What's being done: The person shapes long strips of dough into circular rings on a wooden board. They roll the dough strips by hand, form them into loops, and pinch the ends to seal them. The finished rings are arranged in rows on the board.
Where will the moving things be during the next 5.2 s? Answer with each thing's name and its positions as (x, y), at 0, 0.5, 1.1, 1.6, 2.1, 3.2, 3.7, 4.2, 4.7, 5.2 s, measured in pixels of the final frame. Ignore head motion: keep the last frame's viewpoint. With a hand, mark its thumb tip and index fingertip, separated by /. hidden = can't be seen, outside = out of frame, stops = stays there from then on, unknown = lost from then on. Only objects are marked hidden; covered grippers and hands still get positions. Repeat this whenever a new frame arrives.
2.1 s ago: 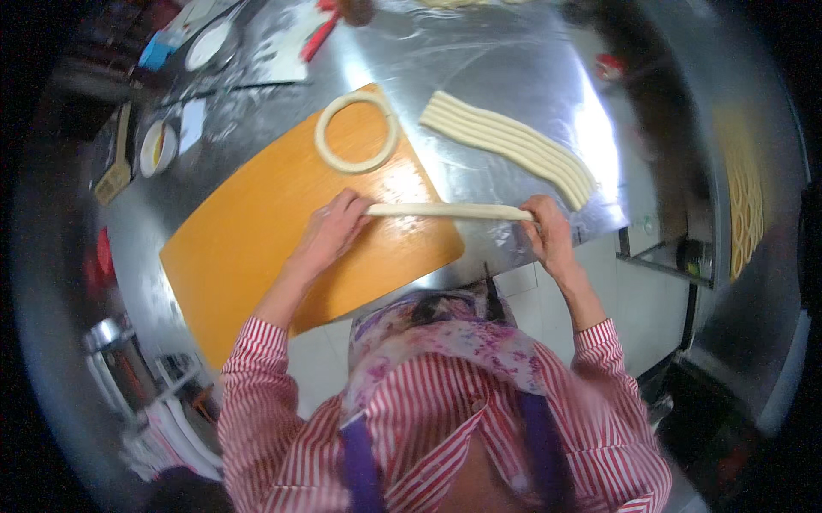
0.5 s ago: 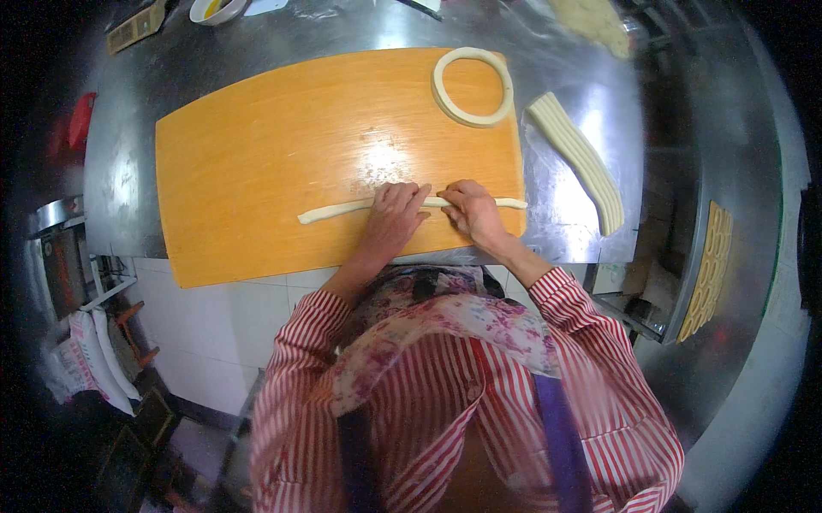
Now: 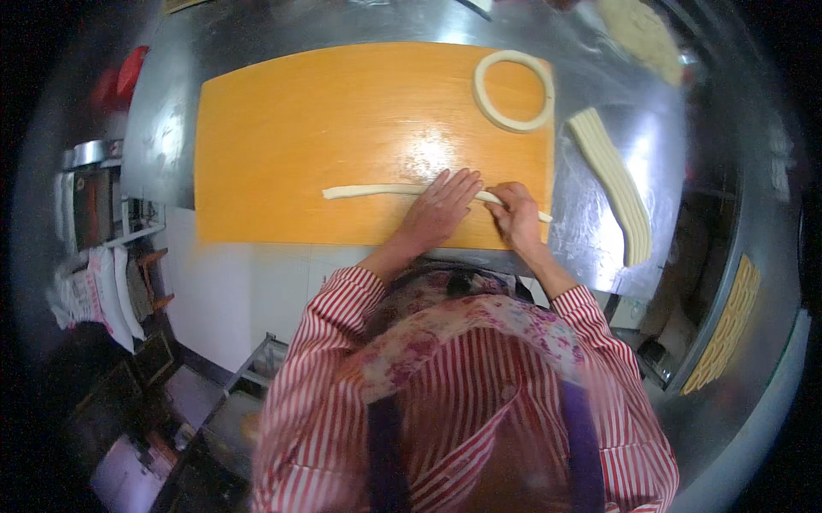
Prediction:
long pale dough strip: (437, 191) (439, 191) (429, 187) (429, 189) (424, 191) (438, 189) (444, 190) (447, 189) (490, 149) (493, 149)
left hand: (467, 212)/(478, 182) (461, 216)/(465, 181) (411, 209)/(399, 171) (394, 214)/(386, 179) (361, 215)/(348, 186) (345, 211)/(337, 183) (340, 210)/(333, 182) (362, 195)/(359, 182) (420, 142)/(409, 134) (504, 125)/(492, 115)
right hand: (489, 208)/(489, 190) (470, 221)/(478, 185) (428, 220)/(433, 181) (402, 219)/(401, 182) (382, 221)/(375, 183) (442, 220)/(444, 185) (498, 229)/(511, 197) (514, 217)/(517, 202) (549, 192)/(555, 181) (479, 219)/(473, 218)

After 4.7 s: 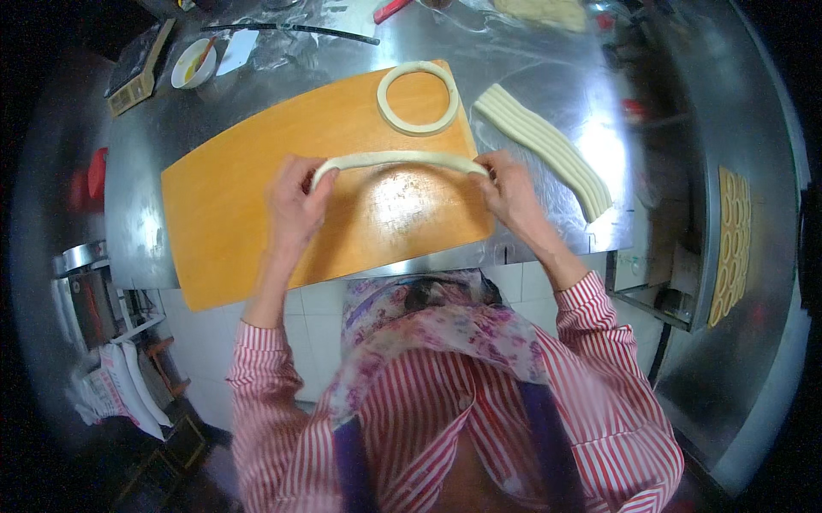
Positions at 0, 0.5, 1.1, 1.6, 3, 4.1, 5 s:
long pale dough strip: (398, 156) (403, 156) (399, 158) (427, 155) (439, 148) (443, 148) (450, 148)
left hand: (331, 170)/(323, 166) (404, 130)/(395, 125) (389, 213)/(376, 187) (394, 189)/(383, 174) (405, 176)/(393, 160) (435, 236)/(444, 220) (446, 210)/(446, 205)
right hand: (473, 177)/(477, 165) (423, 225)/(420, 226) (463, 194)/(455, 172) (481, 191)/(489, 181) (470, 165)/(477, 151) (479, 222)/(465, 213) (448, 220)/(457, 200)

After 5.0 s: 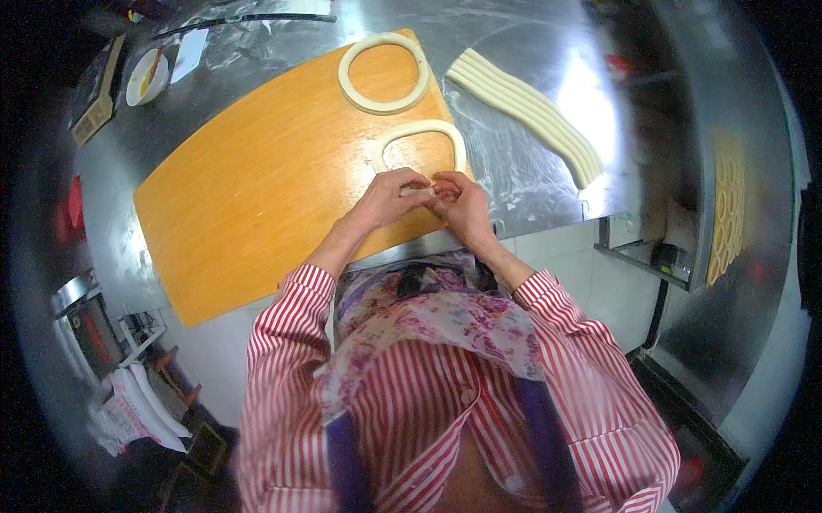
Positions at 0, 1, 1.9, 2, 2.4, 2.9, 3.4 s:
left hand: (424, 192)/(423, 186) (443, 197)/(436, 184) (440, 191)/(430, 162) (441, 194)/(431, 163) (425, 212)/(429, 190) (429, 199)/(427, 191) (433, 197)/(431, 192)
right hand: (428, 201)/(434, 178) (455, 194)/(447, 179) (451, 179)/(446, 176) (451, 185)/(445, 177) (450, 195)/(444, 188) stops

